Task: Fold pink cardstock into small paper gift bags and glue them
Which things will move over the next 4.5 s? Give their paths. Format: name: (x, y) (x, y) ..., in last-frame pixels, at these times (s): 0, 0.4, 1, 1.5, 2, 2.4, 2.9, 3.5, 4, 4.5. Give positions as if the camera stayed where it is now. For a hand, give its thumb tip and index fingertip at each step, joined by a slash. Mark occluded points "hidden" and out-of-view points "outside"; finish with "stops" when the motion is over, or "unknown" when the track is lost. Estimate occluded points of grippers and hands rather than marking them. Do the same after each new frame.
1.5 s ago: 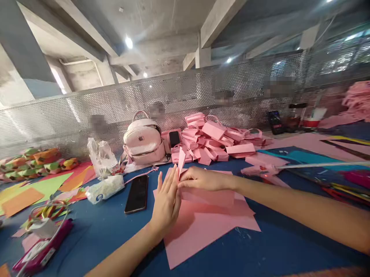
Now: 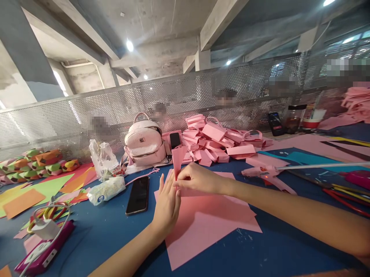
creased pink cardstock sheet: (195, 193) (193, 192) (193, 192) (200, 195) (202, 195) (203, 202) (189, 176) (193, 188) (183, 176) (184, 172)
left hand: (177, 191)/(182, 175) (178, 190)/(185, 175) (178, 189)/(189, 184) (177, 189)/(187, 193) (181, 192)/(191, 178) (182, 191)/(184, 204) (174, 182)/(175, 196) (176, 182)/(175, 196) (167, 180)/(171, 179) (171, 180)/(176, 182)
right hand: (172, 184)/(189, 189) (179, 182)/(180, 184) (178, 184)/(178, 184) (175, 181)/(181, 182) (178, 178)/(181, 182) (178, 188)/(181, 189) (201, 181)/(196, 156) (198, 166)/(195, 174) (221, 156)/(211, 164) (175, 196)/(170, 200)

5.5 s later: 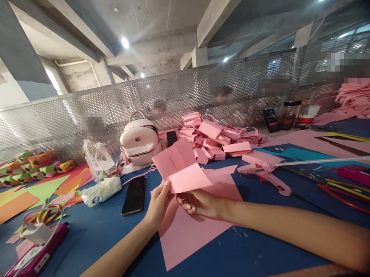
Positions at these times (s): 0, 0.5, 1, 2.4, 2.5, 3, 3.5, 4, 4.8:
creased pink cardstock sheet: (186, 175) (189, 176) (200, 210) (203, 223) (203, 223) (204, 208) (208, 214) stops
left hand: (171, 181)/(177, 188) (167, 178)/(173, 181) (175, 183)/(176, 196) (180, 199)/(166, 211) (181, 198)/(167, 211) (178, 189)/(175, 203) (183, 192)/(174, 207) stops
right hand: (177, 188)/(180, 197) (201, 166)/(200, 171) (215, 191)/(198, 184) (216, 200)/(218, 200) (217, 201)/(223, 204) (212, 189)/(219, 195) (211, 193)/(211, 194) stops

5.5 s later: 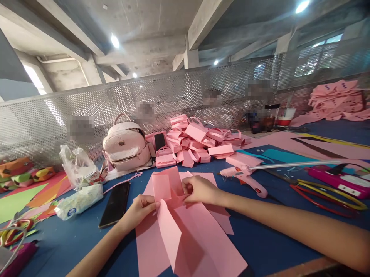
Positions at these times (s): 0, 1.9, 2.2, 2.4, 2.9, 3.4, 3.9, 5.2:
creased pink cardstock sheet: (188, 223) (176, 209) (178, 205) (163, 197) (158, 200) (167, 194) (169, 194) (171, 194)
left hand: (163, 202)/(153, 216) (183, 190)/(182, 192) unknown
right hand: (185, 204)/(188, 194) (190, 208)/(189, 211) (185, 200)/(180, 200) (185, 208)/(183, 212) (184, 209)/(182, 213) (184, 217)/(183, 212) (175, 223)/(174, 219) (186, 217)/(188, 217)

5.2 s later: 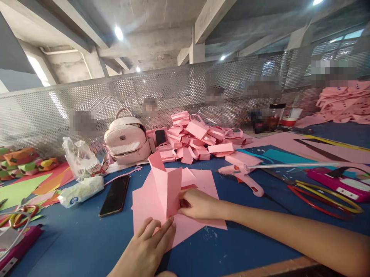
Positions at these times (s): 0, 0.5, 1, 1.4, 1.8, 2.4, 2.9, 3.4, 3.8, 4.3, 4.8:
creased pink cardstock sheet: (169, 189) (165, 187) (172, 188) (175, 188) (173, 185) (175, 184) (177, 185) (180, 187) (175, 190) (176, 186) (176, 184)
left hand: outside/(180, 225) (158, 207)/(158, 190) (161, 197)/(159, 184) (165, 179)/(160, 162) (168, 203)/(176, 197) (183, 211)/(186, 202) (189, 218)/(186, 201) (174, 216)/(185, 200) (160, 214)/(179, 201) (172, 224)/(182, 198) (178, 217)/(180, 212)
right hand: (182, 211)/(184, 211) (178, 224)/(175, 231) (189, 196)/(186, 196) (186, 198)/(178, 199) (186, 206)/(177, 207) (189, 204)/(183, 208) (194, 199)/(185, 198) (204, 169)/(203, 171) (188, 184)/(179, 175) (194, 191)/(179, 175) (187, 202)/(190, 197)

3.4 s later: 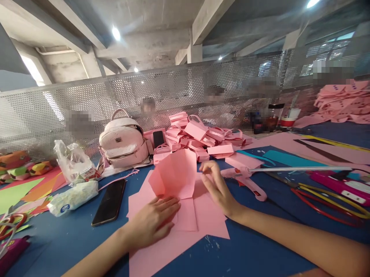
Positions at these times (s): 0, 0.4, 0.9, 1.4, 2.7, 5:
creased pink cardstock sheet: (178, 192) (173, 196) (174, 192) (174, 189) (176, 190) (170, 190)
left hand: (172, 225)/(183, 206) (158, 222)/(177, 207) (170, 233)/(181, 205) (176, 226)/(178, 219) (169, 213)/(174, 215) (151, 191)/(161, 180)
right hand: (203, 174)/(203, 175) (187, 190)/(178, 179) (193, 196)/(177, 179) (186, 208)/(189, 203) (195, 196)/(190, 187) (188, 198)/(178, 192)

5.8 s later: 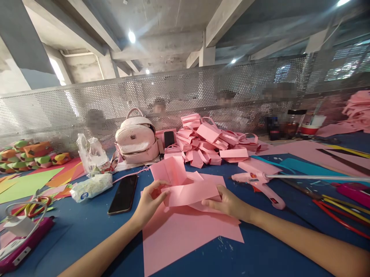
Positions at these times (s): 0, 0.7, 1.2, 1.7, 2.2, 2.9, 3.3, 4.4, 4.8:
creased pink cardstock sheet: (186, 190) (186, 197) (189, 207) (189, 225) (189, 225) (178, 177) (179, 174) (176, 179) (177, 178)
left hand: (170, 188)/(170, 188) (170, 186)/(177, 184) (168, 184)/(172, 186) (171, 189)/(170, 198) (179, 190)/(183, 192) (180, 212)/(190, 203) (179, 195)/(191, 193) (175, 196)/(160, 168) unknown
right hand: (200, 202)/(194, 198) (213, 265)/(183, 215) (203, 188)/(201, 182) (196, 202)/(193, 199) (195, 207)/(202, 207) (191, 192)/(192, 194) (190, 191)/(193, 202) (188, 187)/(189, 193) (185, 191)/(185, 193)

